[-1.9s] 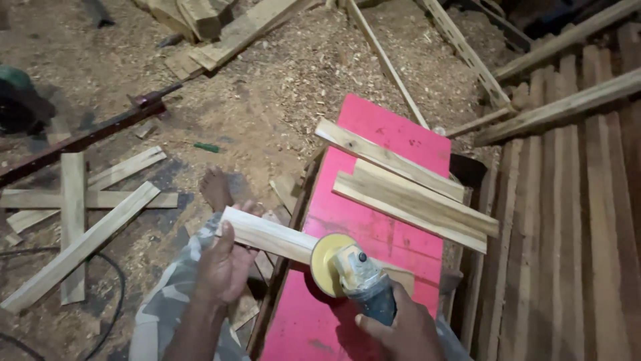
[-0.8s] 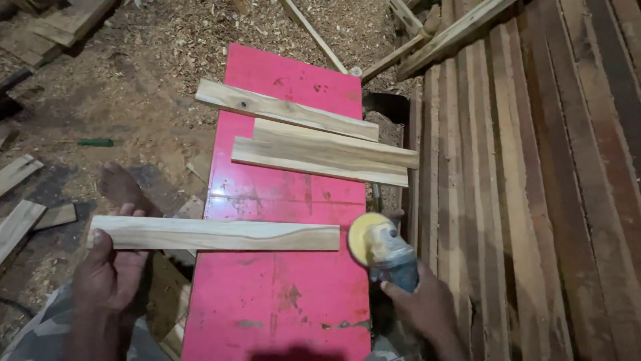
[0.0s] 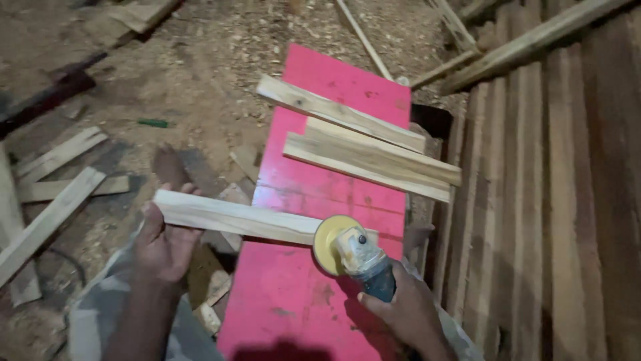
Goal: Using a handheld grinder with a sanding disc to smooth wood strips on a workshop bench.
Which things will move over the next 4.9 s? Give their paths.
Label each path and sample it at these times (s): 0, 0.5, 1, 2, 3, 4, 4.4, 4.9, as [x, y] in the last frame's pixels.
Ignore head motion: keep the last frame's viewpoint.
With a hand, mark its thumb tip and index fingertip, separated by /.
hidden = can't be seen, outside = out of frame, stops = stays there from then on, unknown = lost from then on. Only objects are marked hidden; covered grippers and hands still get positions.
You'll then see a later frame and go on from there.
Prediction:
angle grinder with yellow sanding disc: [358, 256] [273, 234] [213, 225] [345, 257] [441, 276] [225, 240] [295, 252] [405, 269]
pale wood strip with wavy grain: [265, 225] [210, 211] [298, 230] [272, 226] [266, 221] [306, 230] [223, 218] [273, 226]
left hand: [142, 207]/[174, 188] [81, 223]/[184, 186] [80, 220]/[186, 187] [175, 208]/[187, 193] [153, 208]/[178, 186] [106, 210]/[171, 195] [139, 206]/[163, 197] [171, 204]/[169, 198]
right hand: [361, 296]/[382, 259] [275, 277]/[300, 232] [223, 272]/[250, 221] [345, 298]/[369, 259] [437, 314]/[462, 300] [235, 298]/[262, 230] [300, 300]/[325, 240] [407, 307]/[424, 288]

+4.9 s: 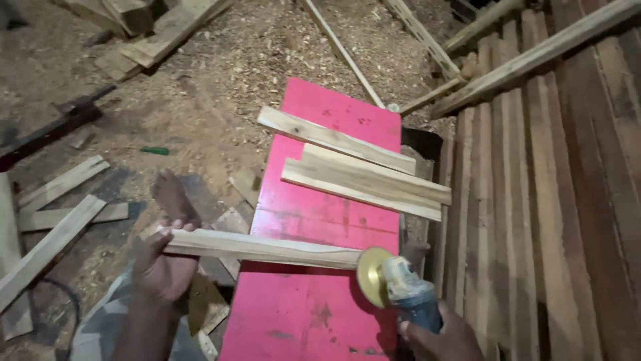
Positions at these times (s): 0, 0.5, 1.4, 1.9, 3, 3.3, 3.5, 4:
angle grinder with yellow sanding disc: [399, 287] [423, 290] [263, 242] [376, 269] [243, 271] [237, 269] [282, 271] [389, 282]
pale wood strip with wavy grain: [268, 250] [272, 228] [214, 221] [256, 234] [280, 241] [275, 240] [229, 235] [255, 244]
left hand: [167, 233]/[165, 227] [160, 224]/[171, 209] [163, 225]/[172, 206] [161, 230]/[170, 212] [80, 242]/[148, 224] [80, 241]/[146, 223] [131, 244]/[147, 224] [174, 240]/[161, 228]
right hand: [403, 324]/[419, 305] [421, 327]/[432, 300] [265, 289]/[292, 244] [375, 307]/[396, 284] [251, 324]/[274, 258] [248, 323]/[270, 252] [289, 324]/[311, 266] [390, 322]/[409, 297]

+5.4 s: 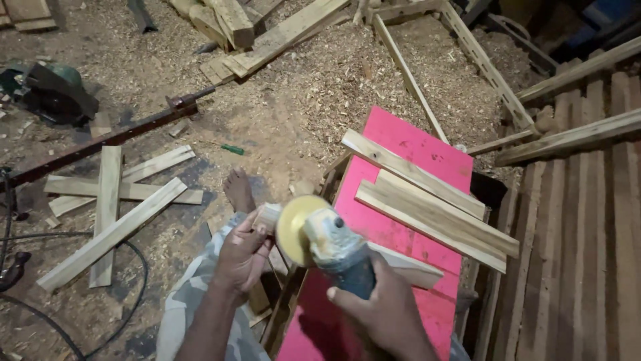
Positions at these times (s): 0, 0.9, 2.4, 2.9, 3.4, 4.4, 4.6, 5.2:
angle grinder with yellow sanding disc: [329, 246] [498, 321] hidden [367, 273] [359, 272] [377, 273] [388, 284] [459, 312]
pale wood strip with wavy grain: [381, 258] [332, 242] [148, 185] stops
two-tone wood strip: [430, 226] [430, 226] [350, 261] [388, 269] [389, 270] [331, 249] [344, 256] [357, 265]
left hand: [262, 226]/[267, 205] [252, 220]/[255, 208] [281, 222]/[282, 210] [239, 231]/[286, 217] [237, 237]/[297, 217] [278, 238]/[299, 218] [280, 235]/[296, 218] [282, 232]/[292, 222]
right hand: [332, 295]/[353, 250] [498, 354]/[509, 347] unknown

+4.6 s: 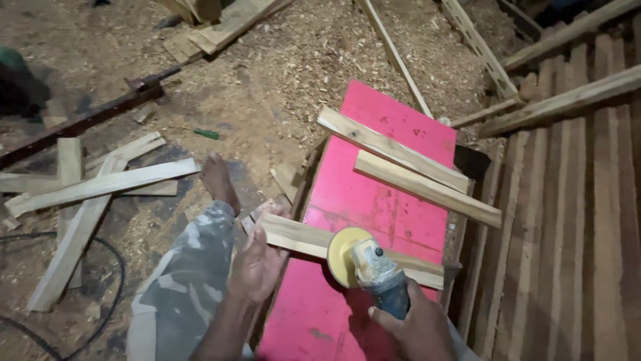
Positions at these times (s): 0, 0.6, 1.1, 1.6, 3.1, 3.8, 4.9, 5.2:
angle grinder with yellow sanding disc: [371, 269] [440, 292] [497, 310] [486, 311] [308, 243] [334, 258] [450, 297] [480, 307]
two-tone wood strip: [325, 244] [343, 252] [346, 255] [332, 247] [350, 247] [361, 251] [332, 246] [335, 248]
left hand: [256, 229]/[273, 209] [259, 225]/[269, 213] [251, 224]/[261, 212] [255, 219]/[254, 203] [186, 220]/[267, 195] [226, 217]/[263, 197] [251, 222]/[260, 210] [248, 221]/[256, 214]
right hand: [370, 310]/[399, 275] [437, 331]/[459, 306] [492, 347]/[517, 332] [489, 351]/[508, 332] [310, 289]/[338, 243] [335, 303]/[364, 252] [448, 338]/[471, 317] [476, 343]/[502, 328]

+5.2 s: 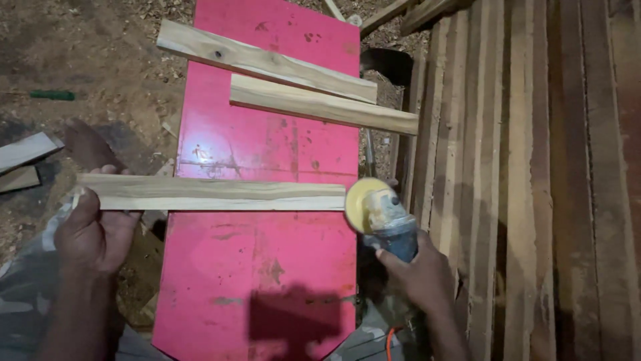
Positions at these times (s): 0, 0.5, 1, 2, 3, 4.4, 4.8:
angle grinder with yellow sanding disc: [384, 218] [376, 213] [248, 218] [321, 209] [224, 220] [378, 225] [356, 218]
two-tone wood strip: [212, 195] [204, 187] [197, 181] [187, 181] [136, 187] [180, 190] [185, 180]
left hand: [84, 190]/[99, 178] [89, 193]/[91, 175] [105, 195]/[101, 178] [92, 189]/[91, 171] outside/[9, 165] [55, 195]/[33, 173] [47, 177]/[57, 161]
right hand: [379, 253]/[407, 231] [369, 256]/[400, 237] [251, 275]/[281, 220] [317, 251]/[349, 221] [234, 283]/[253, 218] [373, 257]/[396, 244] [351, 260]/[370, 238]

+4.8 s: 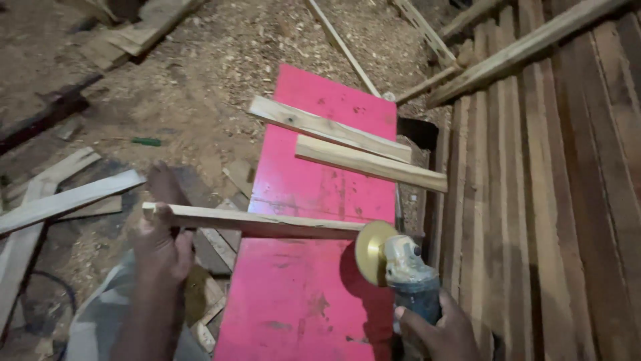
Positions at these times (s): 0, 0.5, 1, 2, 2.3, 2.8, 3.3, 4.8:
angle grinder with yellow sanding disc: [403, 269] [285, 228] [223, 223] [424, 285] [403, 276] [231, 250] [296, 262] hidden
two-tone wood strip: [255, 223] [219, 214] [305, 237] [245, 231] [252, 226] [282, 233] [232, 227] [100, 232]
left hand: [160, 212]/[163, 200] [157, 209]/[161, 192] [158, 210]/[161, 192] [150, 221]/[154, 195] [94, 224]/[151, 202] [82, 226]/[150, 204] [120, 225]/[146, 207] [310, 174]/[313, 145]
right hand: [401, 308]/[415, 289] [290, 279]/[314, 234] [230, 275]/[257, 227] [423, 315]/[438, 302] [401, 317]/[418, 289] [241, 312]/[269, 242] [298, 313]/[328, 258] unknown

